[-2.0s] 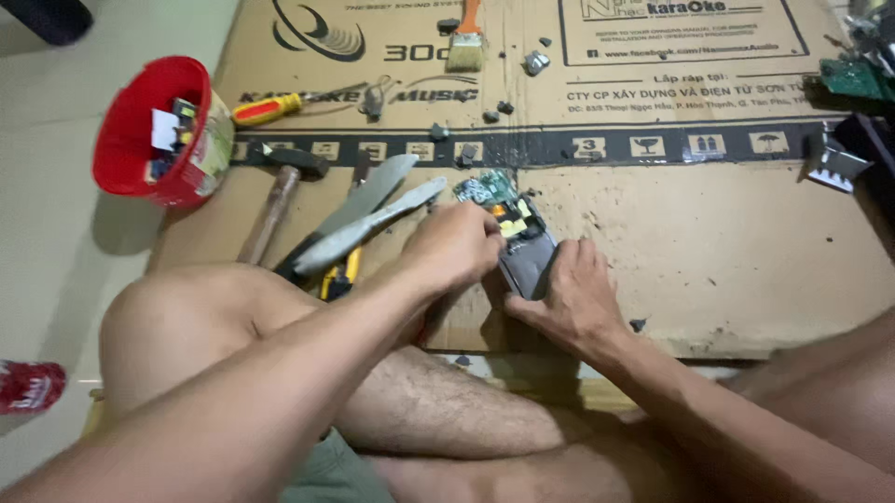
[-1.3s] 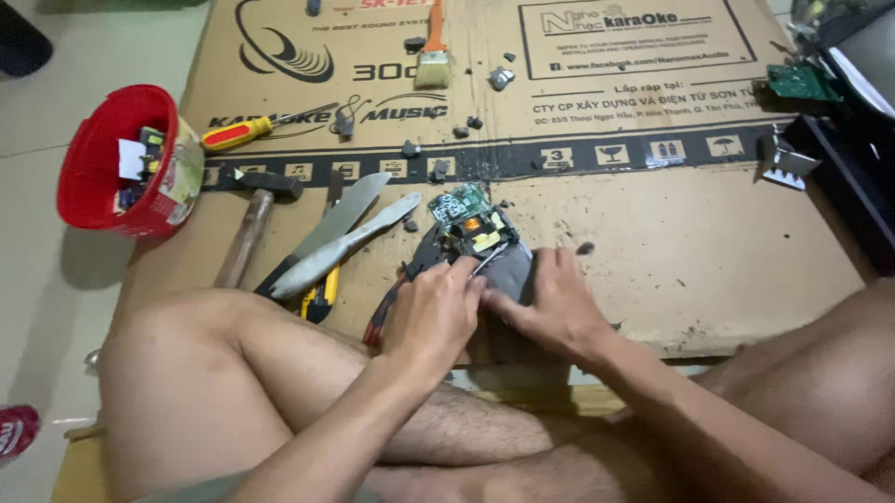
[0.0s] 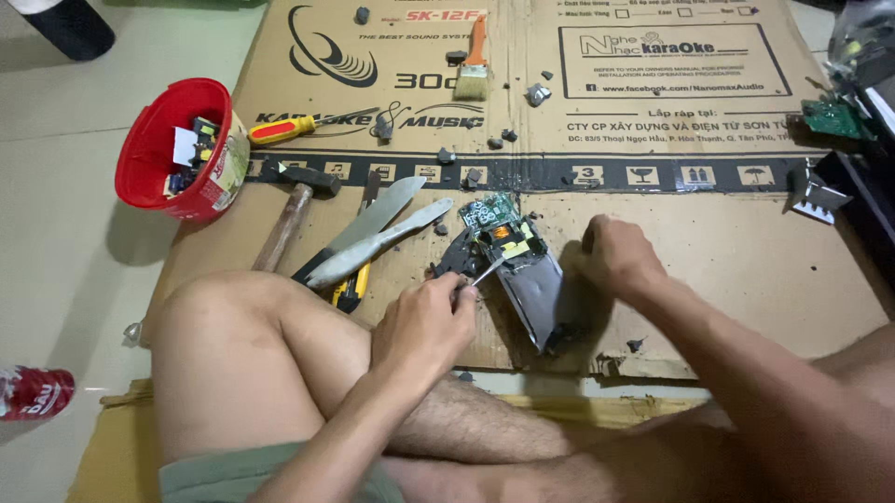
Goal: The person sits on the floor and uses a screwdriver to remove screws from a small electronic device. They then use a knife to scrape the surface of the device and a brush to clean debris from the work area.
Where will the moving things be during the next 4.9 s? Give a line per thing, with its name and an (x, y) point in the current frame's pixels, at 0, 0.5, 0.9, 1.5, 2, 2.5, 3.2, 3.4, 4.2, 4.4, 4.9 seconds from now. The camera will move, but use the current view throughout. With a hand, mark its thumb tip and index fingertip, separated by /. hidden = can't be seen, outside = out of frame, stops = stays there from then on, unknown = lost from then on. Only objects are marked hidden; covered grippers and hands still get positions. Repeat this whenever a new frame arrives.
gray potted circuit board module: (524, 272) (518, 266) (527, 260) stops
small flathead screwdriver: (473, 281) (483, 277) (487, 273) (497, 264) (495, 267) (493, 273) (489, 282) (494, 279) (508, 279) (498, 284) (514, 283)
left hand: (468, 291)/(467, 293) (473, 292)/(481, 287) (473, 281)/(477, 280) (476, 266)/(483, 275) (481, 268)/(488, 277) (488, 263)/(487, 271) (487, 301)/(489, 302) (491, 289)/(495, 294) (504, 294)/(503, 294) (503, 301)/(505, 300) (507, 306)/(491, 328)
right hand: (580, 267)/(589, 259) (501, 316)/(552, 252) (528, 322)/(569, 256) (518, 315)/(571, 266) (519, 313)/(571, 267) (519, 316)/(570, 266) (518, 312)/(571, 265) (517, 312)/(570, 264) (518, 316)/(571, 267) (519, 314)/(570, 263) (514, 306)/(571, 264)

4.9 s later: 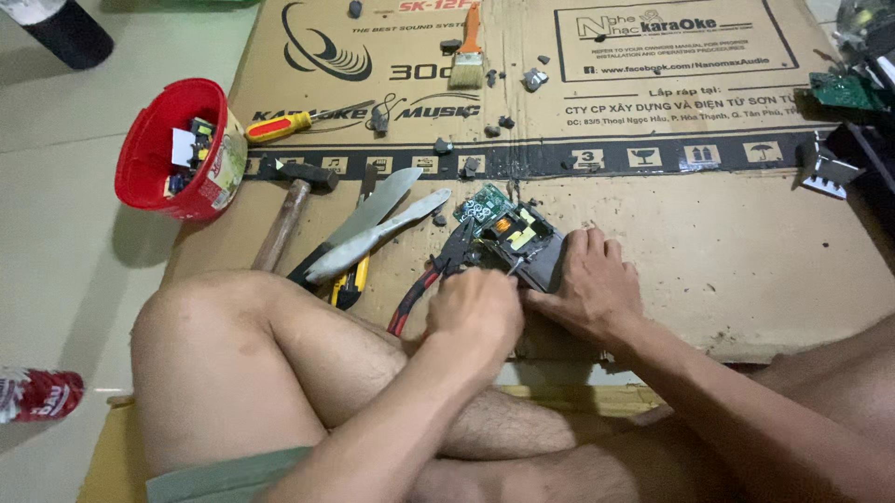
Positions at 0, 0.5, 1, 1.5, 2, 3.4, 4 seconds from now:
gray potted circuit board module: (526, 245) (525, 243) (525, 242) (527, 245) (524, 239) (533, 238) (575, 242)
small flathead screwdriver: (513, 271) (500, 277) (506, 271) (512, 266) (487, 273) (462, 268) (460, 265)
red and black handled pliers: (432, 274) (432, 274) (432, 274) (432, 274) (432, 274) (432, 274) (459, 275)
left hand: (506, 295)/(492, 318) (499, 291)/(489, 317) (501, 265)/(493, 284) (506, 280)/(497, 297) (482, 279)/(469, 308) (461, 281)/(451, 294) (465, 323)/(434, 286)
right hand: (515, 295)/(572, 251) (523, 297)/(573, 251) (515, 299)/(570, 255) (518, 302)/(573, 258) (515, 265)/(565, 220) (529, 291)/(577, 237) (581, 218)/(581, 211)

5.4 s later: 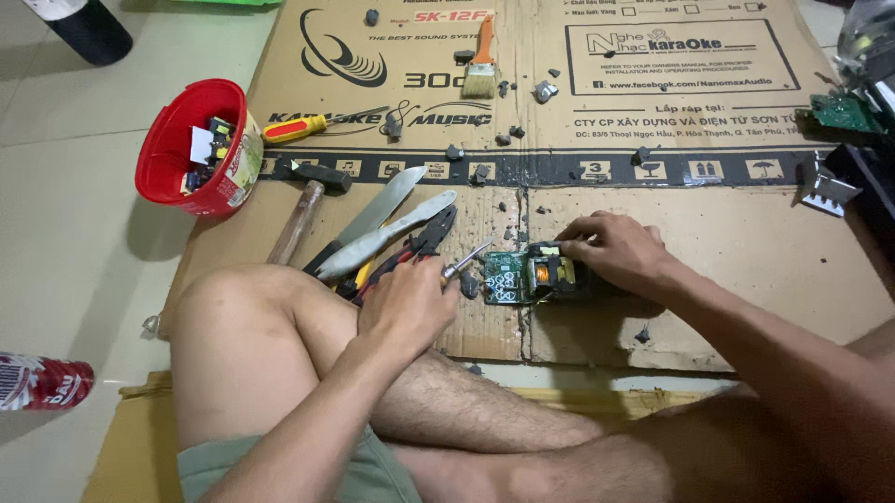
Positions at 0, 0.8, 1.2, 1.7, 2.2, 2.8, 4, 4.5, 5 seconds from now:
gray potted circuit board module: (573, 275) (579, 283) (579, 283) (573, 284) (573, 284) (573, 284) (553, 254) (542, 254) (531, 263)
small flathead screwdriver: (457, 265) (472, 280) (476, 284) (479, 285) (478, 284) (476, 281) (533, 273) (528, 279) (524, 269)
left hand: (453, 284)/(441, 290) (468, 300)/(455, 307) (471, 305)/(457, 310) (476, 309)/(460, 311) (482, 302)/(462, 310) (478, 293)/(459, 309) (520, 304)/(531, 283) (523, 305)/(531, 289) (517, 301)/(526, 294)
right hand: (563, 242)/(560, 243) (556, 216)/(556, 232) (598, 166)/(571, 191) (548, 256)/(550, 253) (538, 274)/(555, 255) (583, 322)/(589, 257) (559, 285)/(588, 276) (523, 288)/(571, 278) (516, 303)/(546, 268)

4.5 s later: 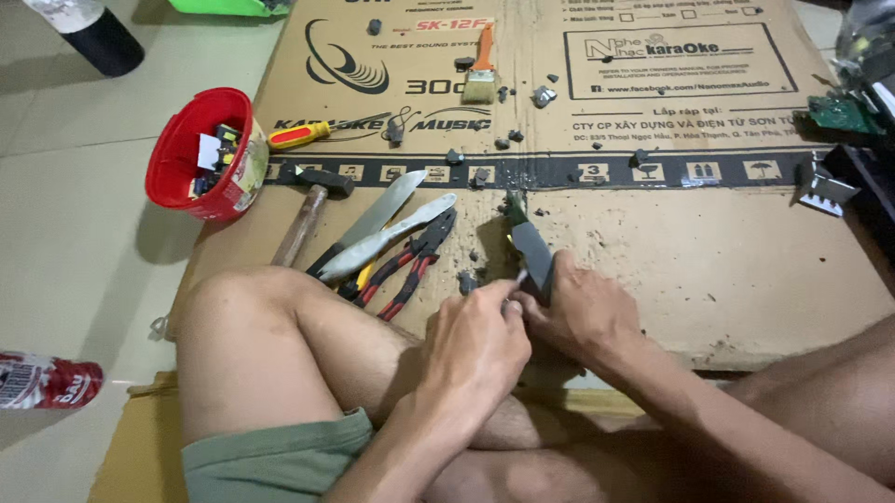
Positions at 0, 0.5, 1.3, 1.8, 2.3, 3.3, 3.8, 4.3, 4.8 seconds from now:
gray potted circuit board module: (534, 256) (524, 265) (531, 264) (529, 265) (538, 264) (532, 283) (521, 264) (527, 259) (527, 254)
small flathead screwdriver: (519, 279) (514, 270) (522, 260) (517, 259) (507, 265) (487, 278) (505, 252) (518, 248) (511, 240)
left hand: (513, 305)/(522, 290) (507, 301)/(517, 295) (515, 314)/(517, 277) (497, 315)/(511, 271) (528, 241)/(539, 240) (482, 297)/(486, 275) (496, 283)/(514, 273) (504, 291)/(510, 265) (533, 281)/(517, 255)
right hand: (516, 290)/(564, 279) (510, 305)/(540, 270) (507, 299)/(539, 271) (501, 288)/(538, 274) (512, 299)/(539, 271) (582, 171)/(612, 161) (509, 305)/(537, 269) (510, 308)/(531, 269) (521, 302)/(533, 286)

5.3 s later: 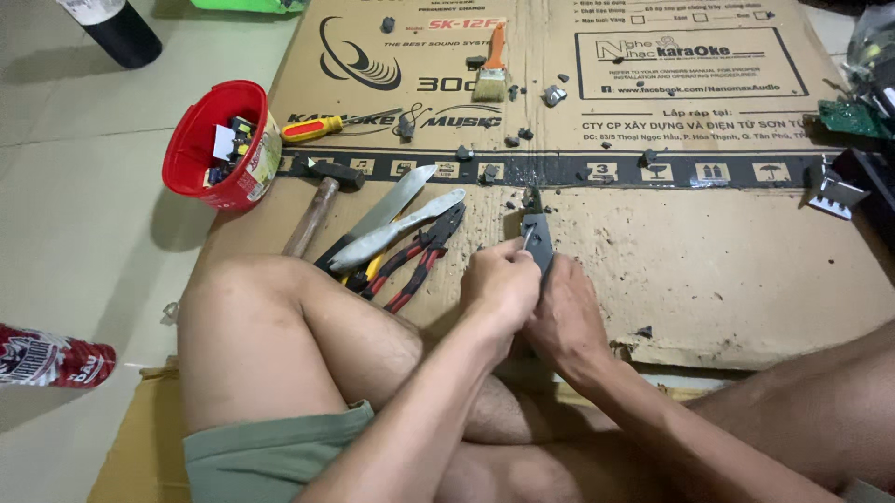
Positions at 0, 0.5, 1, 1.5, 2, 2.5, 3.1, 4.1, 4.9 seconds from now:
gray potted circuit board module: (540, 251) (544, 284) (545, 278) (538, 255) (535, 251) (536, 246) (536, 247) (501, 260) (501, 260)
small flathead screwdriver: (526, 240) (491, 263) (485, 266) (514, 243) (519, 241) (523, 241) (521, 232) (468, 265) (444, 245)
left hand: (522, 257)/(527, 247) (485, 275)/(493, 262) (486, 271)/(488, 262) (500, 260)/(517, 260) (509, 266)/(512, 258) (540, 273)/(523, 269) (512, 277)/(511, 252) (467, 276)/(471, 271) (450, 258)/(461, 278)
right hand: (519, 295)/(545, 273) (519, 232)/(530, 217) (541, 201)/(536, 196) (512, 284)/(556, 264) (521, 295)/(549, 266) (524, 292)/(548, 275) (533, 302)/(548, 276) (521, 213)/(524, 213) (506, 284)/(508, 289)

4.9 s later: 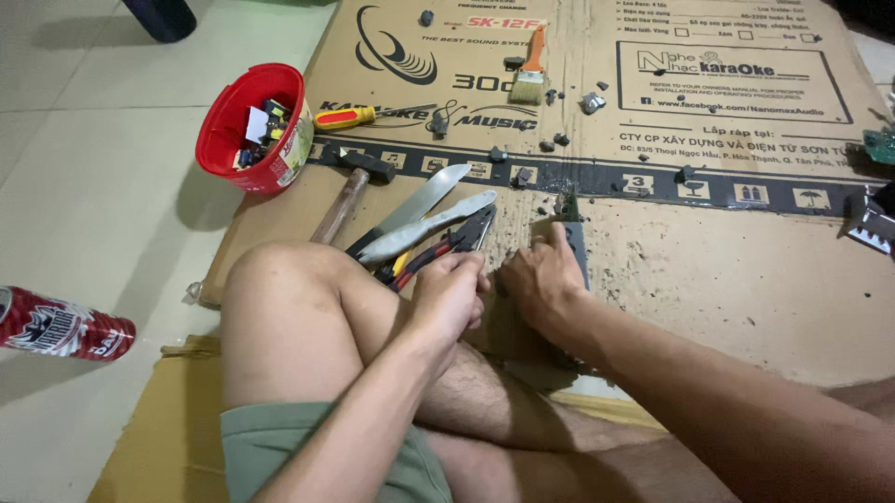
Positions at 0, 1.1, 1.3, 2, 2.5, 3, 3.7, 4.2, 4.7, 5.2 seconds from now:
gray potted circuit board module: (575, 258) (575, 258) (575, 258) (575, 258) (579, 289) (585, 269) (579, 259) (580, 251) (583, 249) (588, 241)
small flathead screwdriver: (477, 247) (477, 247) (478, 247) (456, 255) (499, 264) (524, 263) (565, 262) hidden hidden hidden
left hand: (482, 261)/(492, 282) (482, 260)/(490, 269) (481, 262)/(495, 273) (457, 241)/(472, 248) (510, 277)/(516, 268) (547, 285)/(547, 291) (553, 279)/(554, 296) (567, 274)/(570, 287) (570, 298)/(564, 283) (596, 282)/(574, 283)
right hand: (533, 290)/(535, 296) (523, 300)/(512, 283) (509, 310)/(507, 312) (506, 188)/(504, 185) (560, 243)/(586, 236) (540, 297)/(579, 276) (546, 296)/(575, 263) (556, 309)/(578, 268) stops

